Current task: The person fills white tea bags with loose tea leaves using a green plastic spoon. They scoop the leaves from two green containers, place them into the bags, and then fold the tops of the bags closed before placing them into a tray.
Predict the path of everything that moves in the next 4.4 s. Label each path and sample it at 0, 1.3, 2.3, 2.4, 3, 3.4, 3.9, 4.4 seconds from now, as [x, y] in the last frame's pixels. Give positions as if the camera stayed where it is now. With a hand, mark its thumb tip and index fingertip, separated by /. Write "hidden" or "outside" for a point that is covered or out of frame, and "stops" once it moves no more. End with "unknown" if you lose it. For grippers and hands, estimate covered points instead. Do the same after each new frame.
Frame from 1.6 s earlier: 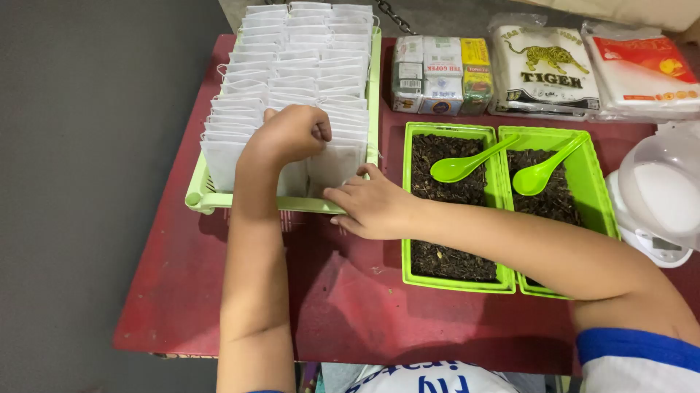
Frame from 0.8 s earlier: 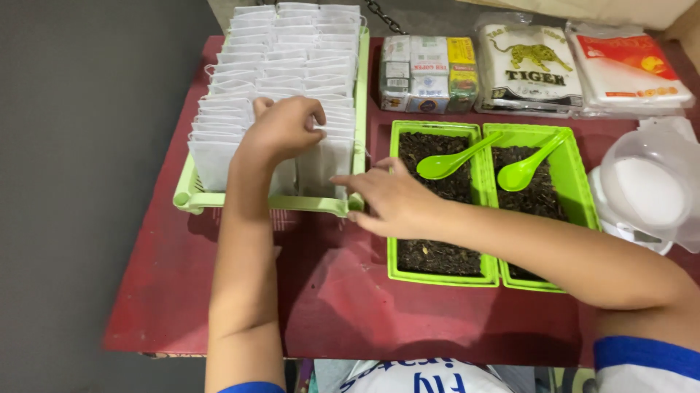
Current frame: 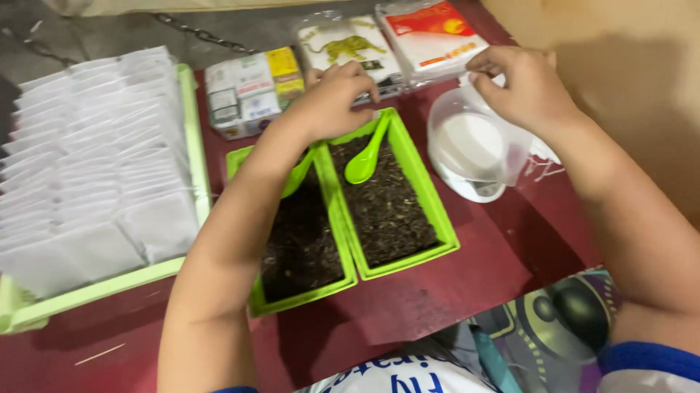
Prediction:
white drawstring tea bag: hidden [496, 102] [309, 114] [294, 138] [267, 199] [264, 218] [268, 224] [271, 237]
left hand: [375, 117]/[376, 104] [479, 95]/[504, 90] [296, 148]/[288, 101] [286, 156]/[280, 111] [257, 195]/[259, 192] [255, 195]/[258, 191] [269, 233]/[271, 229] [274, 242]/[266, 230]
right hand: [476, 78]/[470, 73] [505, 106]/[498, 106] [341, 112]/[333, 93] [321, 131]/[309, 114] [301, 172]/[284, 177] [294, 206]/[275, 193] [304, 218]/[290, 225] [309, 235]/[299, 223]

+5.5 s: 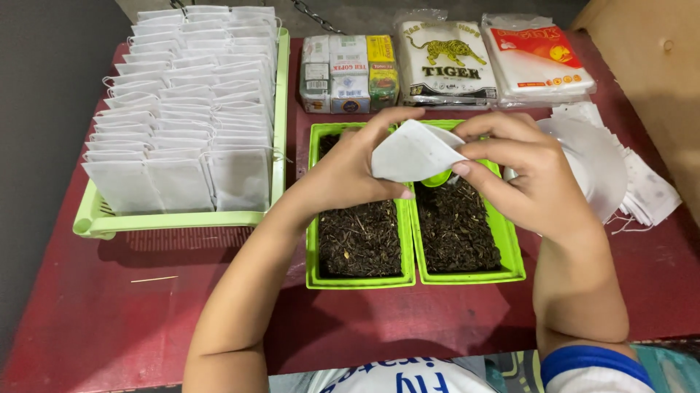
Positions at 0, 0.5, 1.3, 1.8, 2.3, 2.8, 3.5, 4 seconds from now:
white drawstring tea bag: [416, 152] [415, 154] [404, 163] [427, 130] [416, 151] [418, 170] [424, 166] [406, 165]
left hand: [406, 198]/[421, 114] [405, 189]/[415, 149] [407, 165]/[417, 125] [389, 157]/[393, 97] [442, 211]/[412, 91] [410, 186]/[437, 123] [431, 196]/[430, 130] [412, 179]/[412, 140]
right hand: [456, 164]/[455, 159] [454, 163]/[452, 159] [442, 165]/[441, 164] [473, 133]/[474, 135] [434, 161]/[431, 153] [432, 166]/[424, 163] [435, 186]/[435, 169] [421, 174]/[407, 162]

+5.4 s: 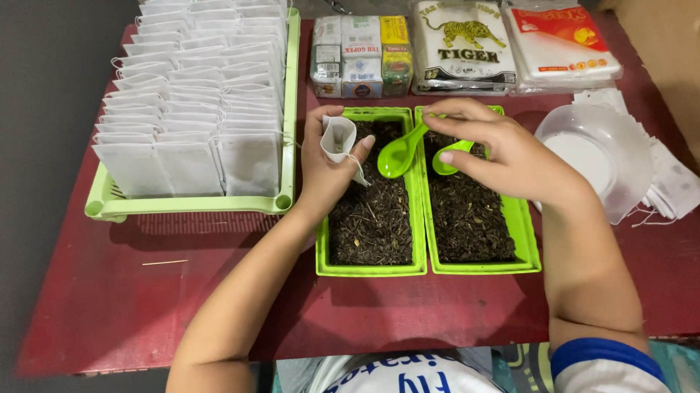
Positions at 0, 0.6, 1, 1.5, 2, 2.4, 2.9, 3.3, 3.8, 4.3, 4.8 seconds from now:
green plastic spoon: [407, 147] [398, 201] [397, 193] [396, 169] [404, 205] [403, 192] [405, 147] [384, 215] [387, 164] [403, 146] [417, 229]
left hand: [370, 139]/[342, 117] [369, 140]/[343, 118] [370, 139]/[345, 119] [368, 139]/[343, 119] [368, 138]/[345, 118] [368, 138]/[345, 118] [367, 136]/[343, 113] [365, 136]/[341, 113] [353, 131]/[322, 107] stops
right hand: [445, 156]/[421, 119] [423, 187]/[411, 177] [426, 178]/[410, 174] [431, 170]/[411, 156] [445, 206]/[408, 202] [436, 191]/[405, 186] [446, 156]/[420, 151] [425, 213]/[395, 215] [420, 174]/[403, 172] [439, 159]/[417, 152] [449, 232]/[423, 223]

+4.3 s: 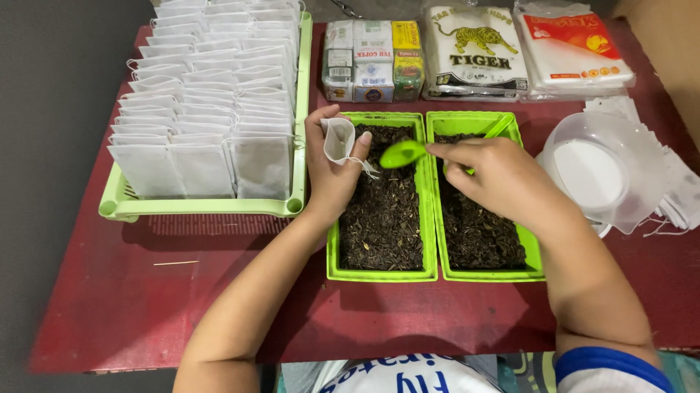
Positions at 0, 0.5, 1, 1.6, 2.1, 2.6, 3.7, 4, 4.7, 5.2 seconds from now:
white drawstring tea bag: [338, 140] [340, 139] [340, 140] [341, 140] [340, 138] [340, 137] [344, 139] [342, 136] [328, 125] [317, 122]
green plastic spoon: [416, 151] [429, 233] [420, 180] [405, 236] [411, 204] [421, 244] [412, 162] [405, 188] [384, 195] [393, 139]
left hand: [367, 135]/[334, 112] [366, 136]/[338, 113] [367, 136]/[339, 113] [367, 135]/[341, 113] [365, 135]/[339, 113] [367, 133]/[342, 112] [370, 137]/[344, 115] [367, 131]/[341, 111] [355, 121]/[328, 98] [345, 115]/[316, 93]
right hand: [452, 164]/[430, 156] [461, 237]/[435, 228] [446, 184]/[428, 174] [430, 239]/[417, 229] [434, 209]/[423, 196] [450, 258]/[432, 245] [449, 171]/[448, 163] [445, 190]/[437, 184] [425, 208]/[423, 200] [429, 154]/[434, 155]

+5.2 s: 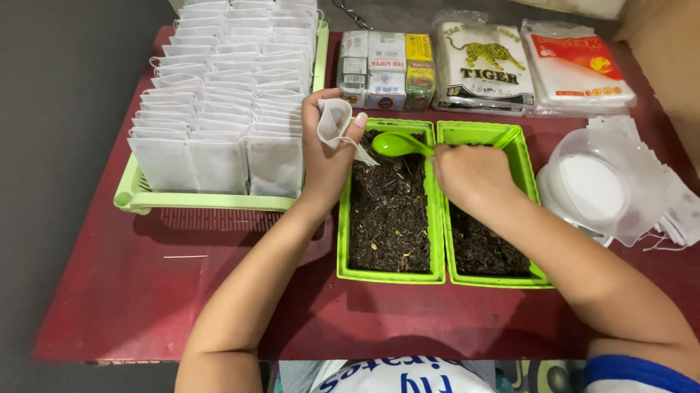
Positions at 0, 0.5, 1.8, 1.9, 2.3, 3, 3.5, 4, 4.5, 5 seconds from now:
white drawstring tea bag: [336, 124] [371, 145] [384, 159] [385, 158] [384, 158] [386, 176] [384, 176] [377, 159] stops
green plastic spoon: [406, 145] [429, 160] [420, 201] [422, 201] [446, 180] [444, 150] [426, 159] [442, 163] [420, 204] [421, 210]
left hand: [364, 119]/[337, 97] [400, 145]/[385, 111] [407, 181]/[398, 119] [408, 181]/[398, 119] [410, 177]/[399, 123] [415, 191]/[410, 130] [414, 189]/[413, 135] [401, 164]/[394, 125] stops
right hand: [441, 161]/[444, 163] [468, 157]/[457, 149] [450, 188]/[431, 189] [453, 186]/[431, 186] [484, 161]/[464, 162] [496, 157]/[482, 157] [486, 177]/[456, 173] [498, 160]/[483, 152] [456, 195]/[437, 195] [450, 196]/[435, 198]

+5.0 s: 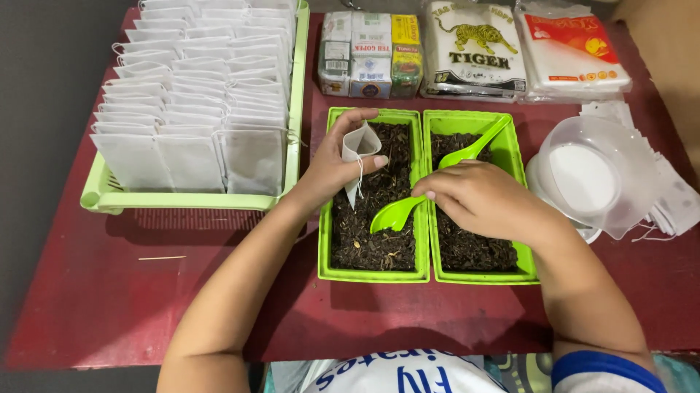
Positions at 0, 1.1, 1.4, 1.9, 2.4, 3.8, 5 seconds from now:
white drawstring tea bag: [360, 153] [365, 167] [364, 165] [360, 157] stops
green plastic spoon: [404, 207] [421, 136] [402, 134] [414, 135] [390, 194] [433, 161] [392, 190]
left hand: [385, 164]/[375, 116] [391, 188]/[386, 120] [395, 183]/[389, 116] [392, 180]/[384, 119] [389, 174]/[383, 119] [383, 164]/[380, 116] [388, 172]/[382, 118]
right hand: [433, 193]/[418, 195] [472, 150]/[456, 137] [450, 166]/[432, 151] [471, 163]/[457, 153] [442, 205]/[414, 203] [483, 150]/[461, 147] [439, 197]/[418, 194]

